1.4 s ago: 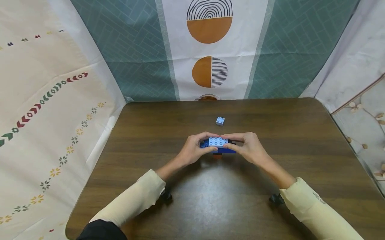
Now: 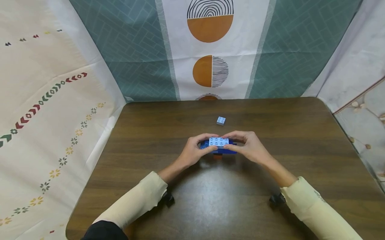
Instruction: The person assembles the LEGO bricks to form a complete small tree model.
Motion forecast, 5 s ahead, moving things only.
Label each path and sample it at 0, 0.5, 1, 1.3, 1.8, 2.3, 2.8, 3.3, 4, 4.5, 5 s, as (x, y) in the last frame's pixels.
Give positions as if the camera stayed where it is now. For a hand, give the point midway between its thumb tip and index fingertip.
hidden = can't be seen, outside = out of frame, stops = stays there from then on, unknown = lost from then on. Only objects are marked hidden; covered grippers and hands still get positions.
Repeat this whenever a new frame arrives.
small light blue square brick: (221, 121) (221, 121) (221, 121) (221, 121) (221, 122) (223, 121) (222, 134) (220, 139) stops
right hand: (222, 142) (228, 111) (220, 116) (219, 119) (220, 120) (222, 119) (221, 133) (218, 139) stops

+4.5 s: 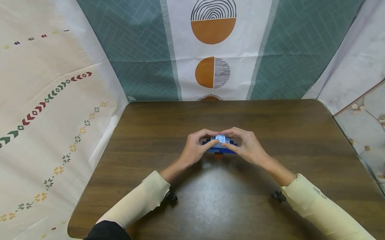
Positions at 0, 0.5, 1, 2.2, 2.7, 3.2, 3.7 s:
small light blue square brick: (220, 139) (221, 138) (220, 138) (221, 139) (220, 130) stops
left hand: (217, 138) (217, 138) (208, 142) (203, 147) (203, 145) (204, 142) (205, 141)
right hand: (220, 141) (221, 140) (230, 145) (235, 148) (236, 143) (235, 141) (234, 140)

